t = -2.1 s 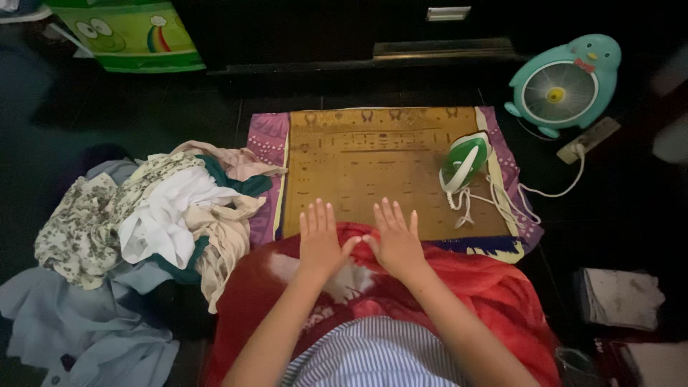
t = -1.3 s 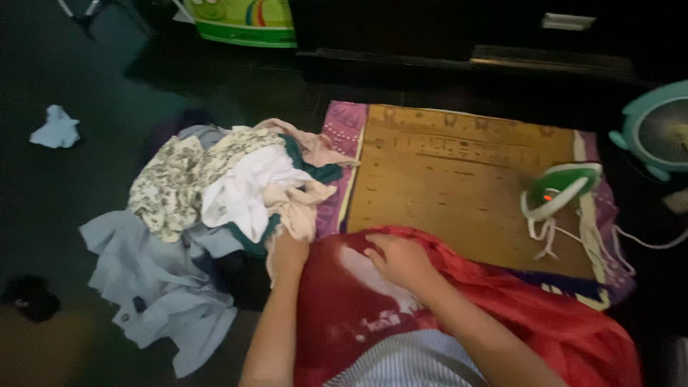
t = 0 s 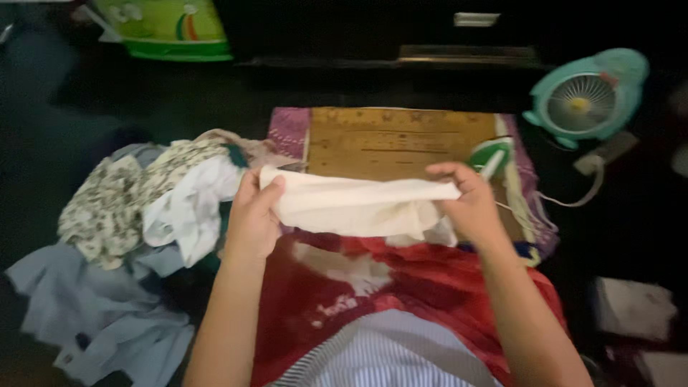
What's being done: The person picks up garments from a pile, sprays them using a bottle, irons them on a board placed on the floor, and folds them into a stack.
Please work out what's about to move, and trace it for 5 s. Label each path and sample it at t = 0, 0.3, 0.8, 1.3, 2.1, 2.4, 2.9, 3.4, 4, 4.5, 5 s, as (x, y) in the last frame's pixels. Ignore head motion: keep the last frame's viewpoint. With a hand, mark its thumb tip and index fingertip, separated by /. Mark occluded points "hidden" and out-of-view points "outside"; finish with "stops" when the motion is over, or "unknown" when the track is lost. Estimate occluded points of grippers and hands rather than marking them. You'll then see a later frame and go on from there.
cream T-shirt with white trim and "Shine" print: (360, 206) (419, 236) (377, 199) (395, 265) (405, 263) (412, 266) (396, 247) (405, 268) (410, 251) (414, 243) (396, 234)
left hand: (276, 182)/(273, 172) (382, 181)/(381, 140) (356, 151)/(359, 127) (357, 253)/(353, 242) (347, 207)/(355, 213) (397, 263)/(391, 263) (368, 200)/(375, 204) (395, 224)/(399, 225) (383, 241)/(382, 226) (402, 251)/(393, 221) (407, 241)/(409, 227)
right hand: (434, 199)/(429, 172) (443, 215)/(468, 175) (439, 170)/(436, 161) (385, 266)/(379, 259) (420, 270)/(415, 259) (414, 263)/(412, 252) (418, 263)/(413, 253) (415, 252)/(426, 213) (442, 228)/(435, 205) (434, 226)/(422, 208) (393, 262)/(394, 257)

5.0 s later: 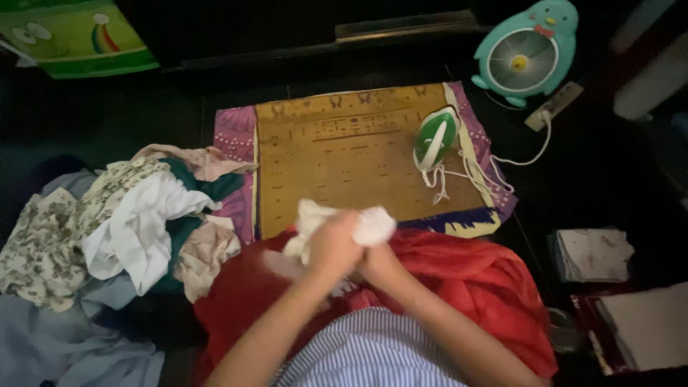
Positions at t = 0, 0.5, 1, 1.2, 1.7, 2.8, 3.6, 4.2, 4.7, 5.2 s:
cream T-shirt with white trim and "Shine" print: (339, 231) (406, 244) (335, 240) (362, 214) (337, 225) (354, 239) (327, 200) (323, 205) (326, 203) (376, 219)
left hand: (358, 233)/(359, 219) (423, 328)/(424, 307) (312, 217)/(304, 221) (309, 208)/(299, 224) (357, 235)/(360, 202) (332, 204)/(327, 193) (259, 198)/(241, 186) (335, 236)/(332, 236) (362, 196)/(362, 191) (330, 225)/(330, 212)
right hand: (349, 256)/(350, 251) (377, 207)/(374, 198) (377, 255)/(366, 240) (439, 187)/(453, 167) (371, 248)/(366, 243) (353, 250)/(351, 245) (372, 232)/(374, 219) (370, 234)/(370, 232) (365, 224)/(355, 214) (412, 158)/(399, 135)

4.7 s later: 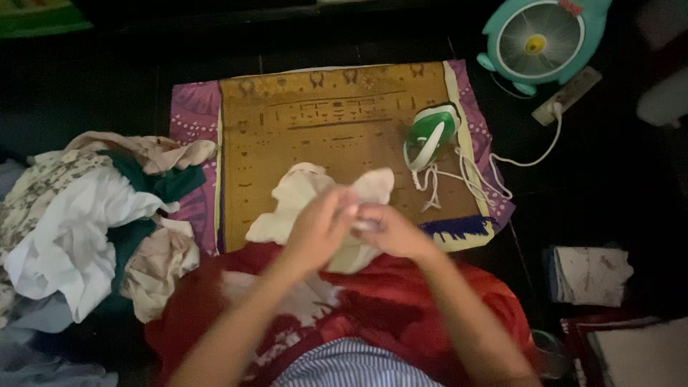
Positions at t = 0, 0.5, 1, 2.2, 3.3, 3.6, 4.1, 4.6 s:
cream T-shirt with white trim and "Shine" print: (312, 210) (370, 248) (357, 193) (354, 221) (322, 168) stops
clear spray bottle with blue nozzle: hidden hidden hidden hidden hidden hidden (521, 287) (514, 209)
left hand: (354, 211)/(353, 200) (312, 262)/(314, 241) (321, 246)/(321, 229) (259, 237)/(255, 212) (300, 252)/(290, 227) (291, 260)/(285, 241) (307, 263)/(297, 259) (290, 238)/(285, 234)
right hand: (357, 236)/(346, 223) (418, 180)/(403, 150) (392, 168)/(380, 138) (435, 220)/(429, 216) (391, 244)/(379, 223) (386, 258)/(385, 235) (514, 268)/(516, 248) (496, 215)/(512, 195)

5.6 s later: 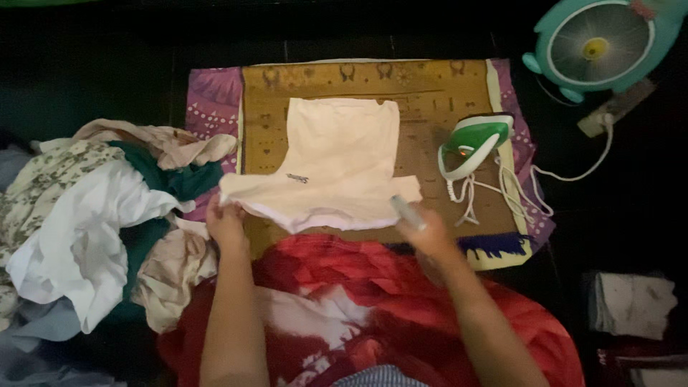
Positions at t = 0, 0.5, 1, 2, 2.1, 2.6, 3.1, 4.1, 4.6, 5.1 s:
cream T-shirt with white trim and "Shine" print: (333, 170) (327, 173) (329, 172) (333, 176) (335, 177) (349, 229) (374, 247) (319, 155) stops
clear spray bottle with blue nozzle: (414, 224) (374, 244) (378, 194) (469, 267) stops
left hand: (234, 204)/(221, 196) (284, 228)/(277, 219) (300, 227)/(297, 222) (354, 235)/(344, 237) (347, 226)/(342, 226) (302, 227)/(311, 220) (297, 219)/(289, 199) (309, 223)/(304, 224) (302, 225)/(289, 223) (302, 229)/(294, 220)
right hand: (398, 227)/(404, 211) (362, 253)/(365, 232) (367, 198)/(376, 186) (400, 212)/(404, 210) (404, 200)/(407, 199) (402, 223)/(394, 197) (433, 224)/(421, 203) (366, 223)/(379, 211) (357, 217)/(363, 221) (365, 218)/(361, 208)

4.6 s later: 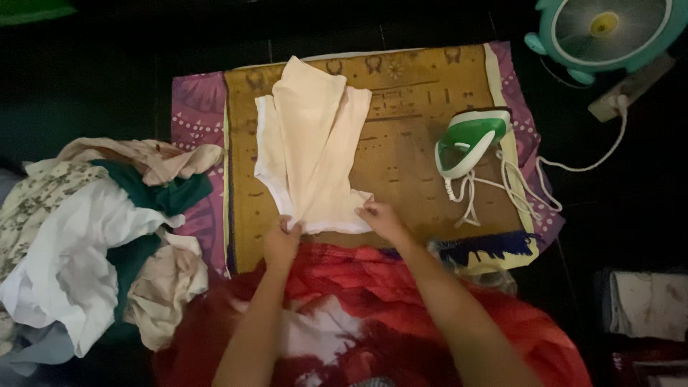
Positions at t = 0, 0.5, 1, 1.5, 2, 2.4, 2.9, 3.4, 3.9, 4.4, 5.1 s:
green and white clothes iron: (470, 142) (470, 142) (470, 142) (470, 142) (367, 196) (359, 229) (346, 227) (333, 228) (343, 217) (372, 211) (430, 200)
left hand: (301, 225)/(289, 223) (301, 229)/(293, 220) (305, 228)/(295, 220) (302, 226)/(286, 217) (301, 229)/(289, 222) (288, 225)/(286, 220) (286, 219)/(285, 222) (292, 230)/(285, 229) (290, 234)/(290, 231) (291, 232)/(293, 229) (305, 235)/(306, 232)
right hand: (359, 215)/(365, 218) (366, 216)/(363, 205) (374, 228)/(387, 212) (446, 163)/(472, 156) (356, 182)/(367, 183) (348, 228)/(364, 218) (335, 232)/(351, 220) (321, 232)/(336, 219) (329, 211)/(346, 204) (364, 204)/(383, 204) (357, 246)/(356, 225)

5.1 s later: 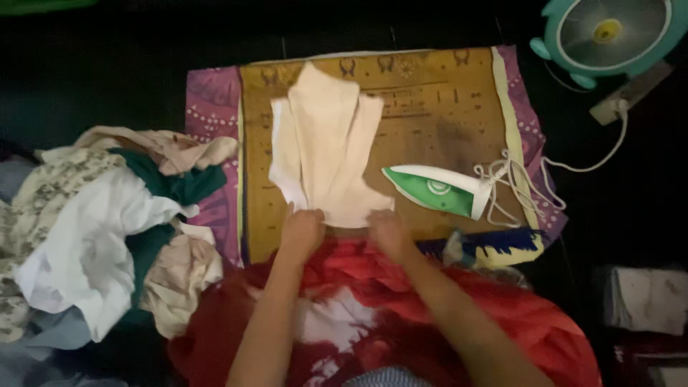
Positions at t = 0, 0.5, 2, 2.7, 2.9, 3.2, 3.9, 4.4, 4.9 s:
cream T-shirt with white trim and "Shine" print: (326, 151) (351, 252) (335, 238) (334, 241) (332, 241) (334, 234) (309, 184) (314, 228) (318, 198)
green and white clothes iron: (441, 190) (441, 190) (355, 207) (353, 191) (353, 195) (383, 198) (469, 173) stops
left hand: (319, 223)/(319, 221) (329, 233)/(331, 221) (287, 208)/(287, 211) (291, 209)/(288, 210) (293, 207)/(290, 211) (300, 207)/(297, 212) (318, 226)/(308, 184) (248, 147)/(245, 145) (363, 231)/(355, 207)
right hand: (368, 236)/(367, 216) (401, 205)/(398, 197) (344, 208)/(349, 194) (339, 184)/(359, 185) (344, 188)/(359, 184) (371, 195)/(383, 184) (335, 238)/(377, 195) (421, 202)/(417, 194) (396, 211)/(391, 193)

